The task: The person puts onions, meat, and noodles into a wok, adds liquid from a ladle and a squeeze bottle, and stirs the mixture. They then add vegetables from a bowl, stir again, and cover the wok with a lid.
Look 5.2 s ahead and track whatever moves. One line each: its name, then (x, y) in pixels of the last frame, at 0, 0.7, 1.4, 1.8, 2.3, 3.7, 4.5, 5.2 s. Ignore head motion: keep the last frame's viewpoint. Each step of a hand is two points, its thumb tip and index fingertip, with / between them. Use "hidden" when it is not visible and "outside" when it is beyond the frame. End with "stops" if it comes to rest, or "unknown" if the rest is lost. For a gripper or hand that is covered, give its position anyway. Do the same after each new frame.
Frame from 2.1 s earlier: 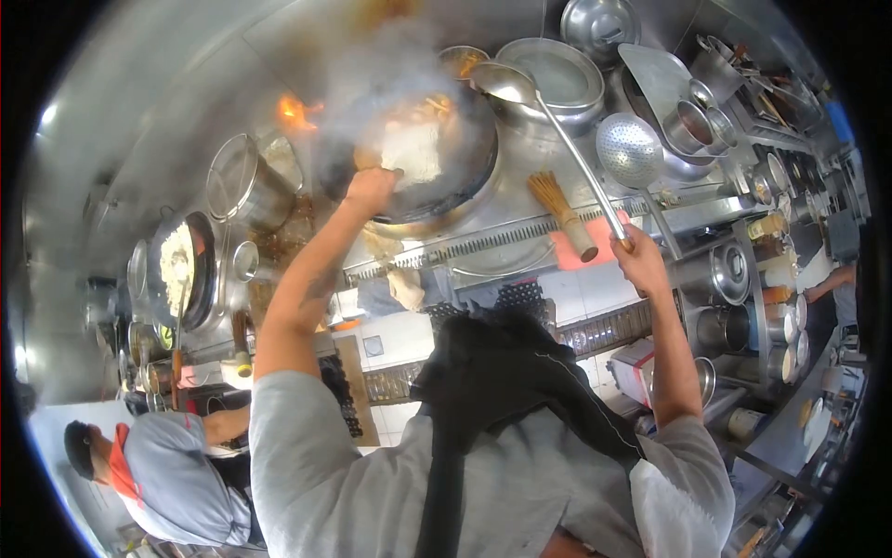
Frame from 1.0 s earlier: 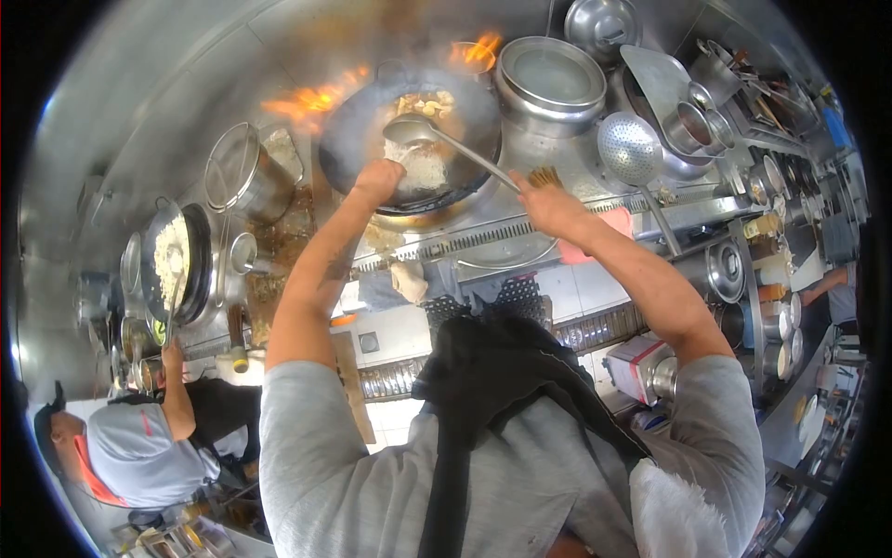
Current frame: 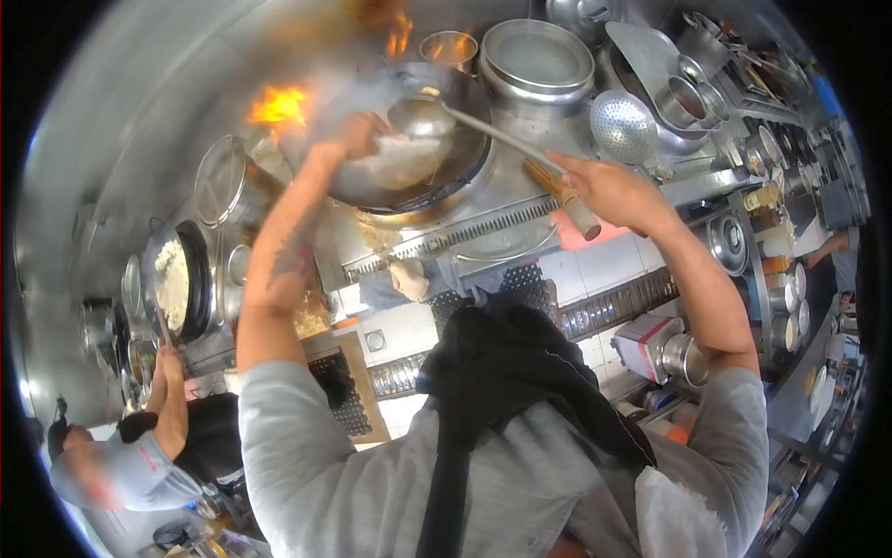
long steel ladle: (485, 130) (493, 117) (451, 108) (474, 90) (466, 114) (471, 179) (499, 162) (440, 148)
left hand: (373, 147)/(382, 128) (386, 171)/(393, 165) (382, 170)/(395, 163) (390, 171)/(401, 164) (435, 163)/(427, 154) (446, 213)/(434, 197) (451, 198)/(433, 183) (407, 304)/(397, 296)
right hand: (573, 181)/(557, 156) (562, 167)/(551, 146) (488, 122)/(472, 108) (515, 114)/(504, 95) (542, 131)/(511, 109) (539, 214)/(516, 187) (538, 205)/(528, 194) (530, 166)/(497, 150)

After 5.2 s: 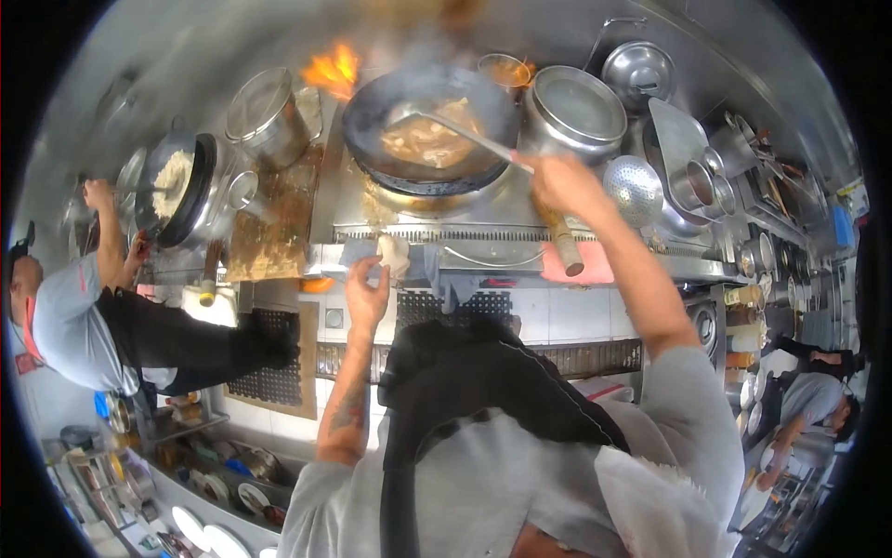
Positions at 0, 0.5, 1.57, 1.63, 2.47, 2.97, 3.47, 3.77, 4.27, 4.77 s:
long steel ladle: (470, 137) (482, 155) (588, 137) (584, 142) (492, 127) (457, 136) (458, 135) (482, 157) (531, 153) (581, 239)
left hand: (386, 268)/(380, 258) (461, 276)/(457, 265) (417, 322)/(414, 312) (418, 321)/(415, 311) (418, 322)/(414, 314) (392, 341)/(387, 336) (412, 311)/(406, 303) (425, 321)/(419, 311) (426, 320)/(419, 314) (432, 340)/(424, 335)
right hand: (540, 176)/(517, 156) (530, 212)/(523, 187) (598, 158)/(592, 158) (603, 163)/(592, 162) (520, 180)/(523, 156) (486, 173)/(480, 148) (485, 177)/(481, 150) (503, 195)/(504, 169) (547, 246)/(557, 219) (531, 297)/(533, 290)

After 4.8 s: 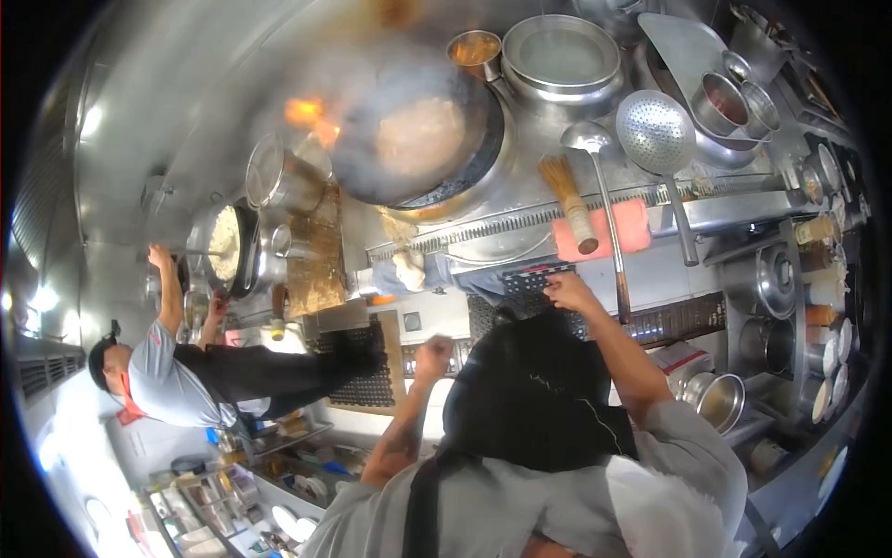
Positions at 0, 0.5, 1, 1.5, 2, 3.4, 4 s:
long steel ladle: (606, 202) (606, 202) (606, 202) (599, 222) (728, 431) (529, 162) (609, 200)
off-white rag: (408, 269) (408, 269) (408, 269) (395, 275) (477, 340) (397, 275) (395, 242)
left hand: (451, 345)/(446, 341) (481, 363)/(476, 358) (406, 276)/(393, 275) (393, 263)/(402, 261) (473, 332)/(489, 314) (395, 274)/(412, 259) (384, 223)/(406, 217)
right hand: (552, 283)/(556, 274) (544, 270)/(547, 268) (543, 275)/(547, 274) (610, 298)/(617, 280) (667, 471)/(664, 465) (550, 292)/(543, 276) (614, 284)/(629, 261)

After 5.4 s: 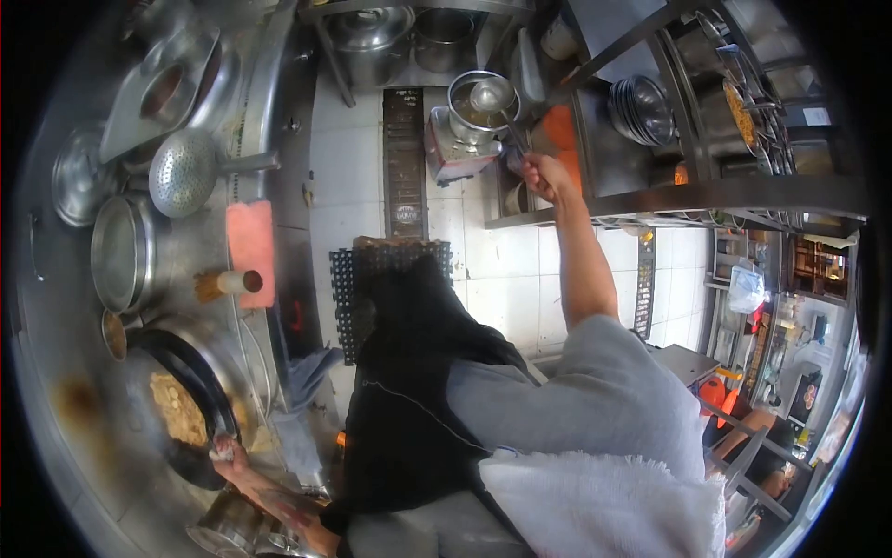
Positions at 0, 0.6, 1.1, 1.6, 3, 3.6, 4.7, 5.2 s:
black wok: (177, 407) (171, 436) (169, 450) (162, 426) (165, 412) (168, 412) (181, 408) (181, 408)
long steel ladle: (510, 128) (212, 282) (157, 314) (241, 243) stops
off-white rag: (222, 451) (242, 463) (299, 491) (222, 447) (204, 454) (204, 451) (273, 456) (288, 439)
left hand: (210, 445)/(213, 441) (227, 466)/(225, 452) (288, 499)/(281, 478) (207, 451)/(207, 439) (194, 447)/(192, 439) (194, 444)/(193, 437) (251, 455)/(261, 444) (280, 458)/(292, 473)
right hand: (526, 157)/(527, 161) (295, 297)/(287, 302) (234, 344)/(209, 329) (289, 315)/(282, 301) (292, 313)/(296, 305) (293, 315)/(297, 311) (321, 312)/(333, 309) (372, 301)/(373, 295)

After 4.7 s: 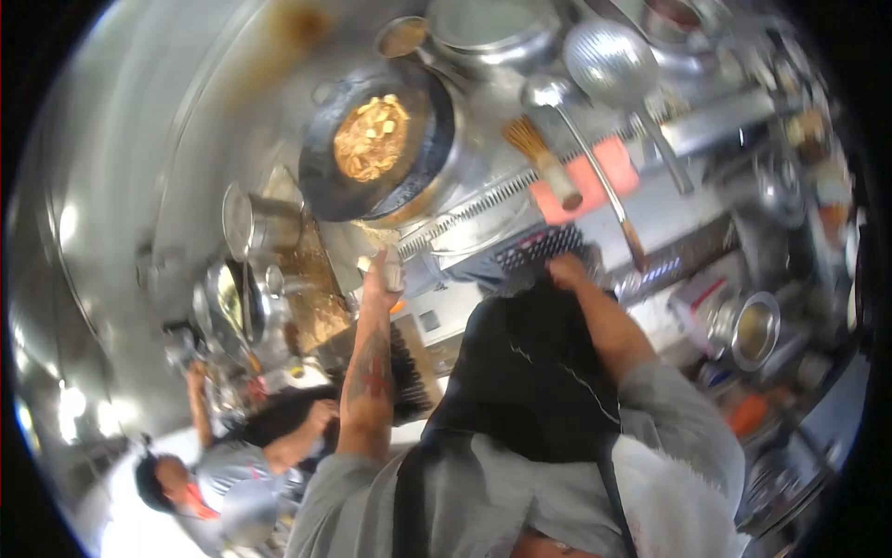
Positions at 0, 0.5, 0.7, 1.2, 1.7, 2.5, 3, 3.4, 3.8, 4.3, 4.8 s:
off-white rag: (386, 271) (403, 279) stops
larger steel bowl: hidden hidden outside outside (368, 532) (318, 136) (332, 470) outside outside hidden hidden
thick yellow noodles: hidden hidden outside outside (405, 457) (367, 144) stops
small steel bowl: hidden outside outside outside outside outside outside outside outside (338, 416) (316, 148)
sliced carrots and cabbage: hidden outside outside outside outside outside outside outside outside (344, 407) (319, 147)
left hand: (378, 249)/(393, 253) (394, 284)/(377, 295) (399, 401)/(400, 401) outside (421, 501)/(421, 492) (431, 427)/(429, 424) outside outside outside (358, 449)/(358, 447) (294, 175)/(294, 174)
right hand: (546, 264)/(553, 275) (578, 315)/(582, 312) (556, 316)/(558, 317) (484, 457)/(482, 450) (419, 465)/(423, 464) (346, 96)/(342, 80) (341, 421)/(346, 413) (465, 556)/(469, 551) outside (485, 374)/(490, 365) (661, 334)/(657, 337)

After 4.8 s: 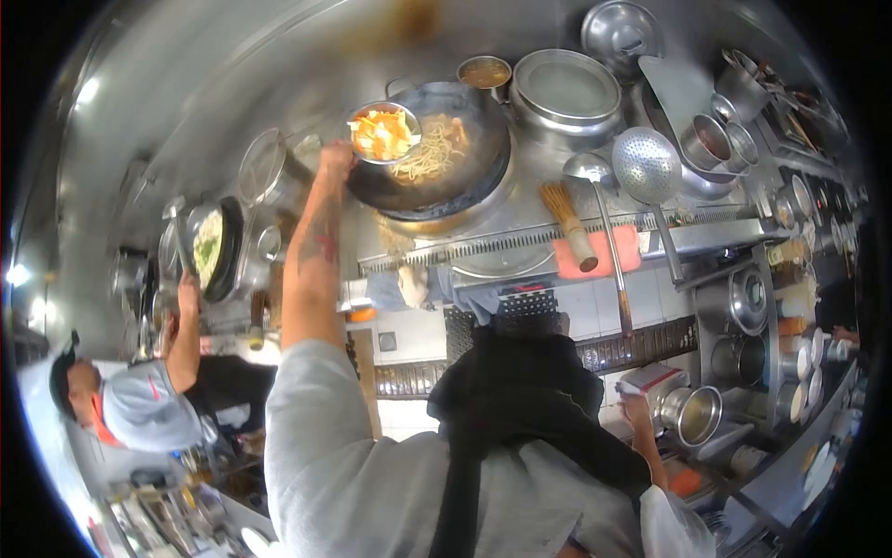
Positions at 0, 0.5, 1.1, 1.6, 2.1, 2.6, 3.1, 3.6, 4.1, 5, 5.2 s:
small steel bowl: (383, 133) (417, 129) (296, 263) outside hidden hidden hidden hidden hidden hidden hidden
sliced carrots and cabbage: (382, 134) (401, 141) (419, 148) (419, 148) (419, 148) (419, 148) (419, 148) (419, 148) (419, 148) (419, 148) hidden
domed steel wok lid: (622, 36) (622, 36) (622, 36) (622, 36) (622, 36) (622, 36) (619, 35) (628, 26) (679, 76) (398, 88) (408, 129)
left hand: (355, 147)/(354, 146) (434, 141)/(430, 136) (291, 302)/(301, 302) outside (370, 480)/(371, 477) (473, 318)/(453, 316) (446, 271)/(436, 280) (451, 247)/(443, 256) (443, 292)/(444, 299) (429, 355)/(399, 318) (503, 399)/(519, 356)
right hand: (623, 396)/(618, 399) (586, 410)/(581, 408) (573, 350)/(574, 351) (495, 347)/(498, 347) (513, 330)/(506, 323) (613, 56)/(614, 62) (635, 45)/(631, 48) (637, 36)/(637, 37) (696, 89)/(691, 83) (426, 52)/(419, 41) (391, 97)/(389, 95)

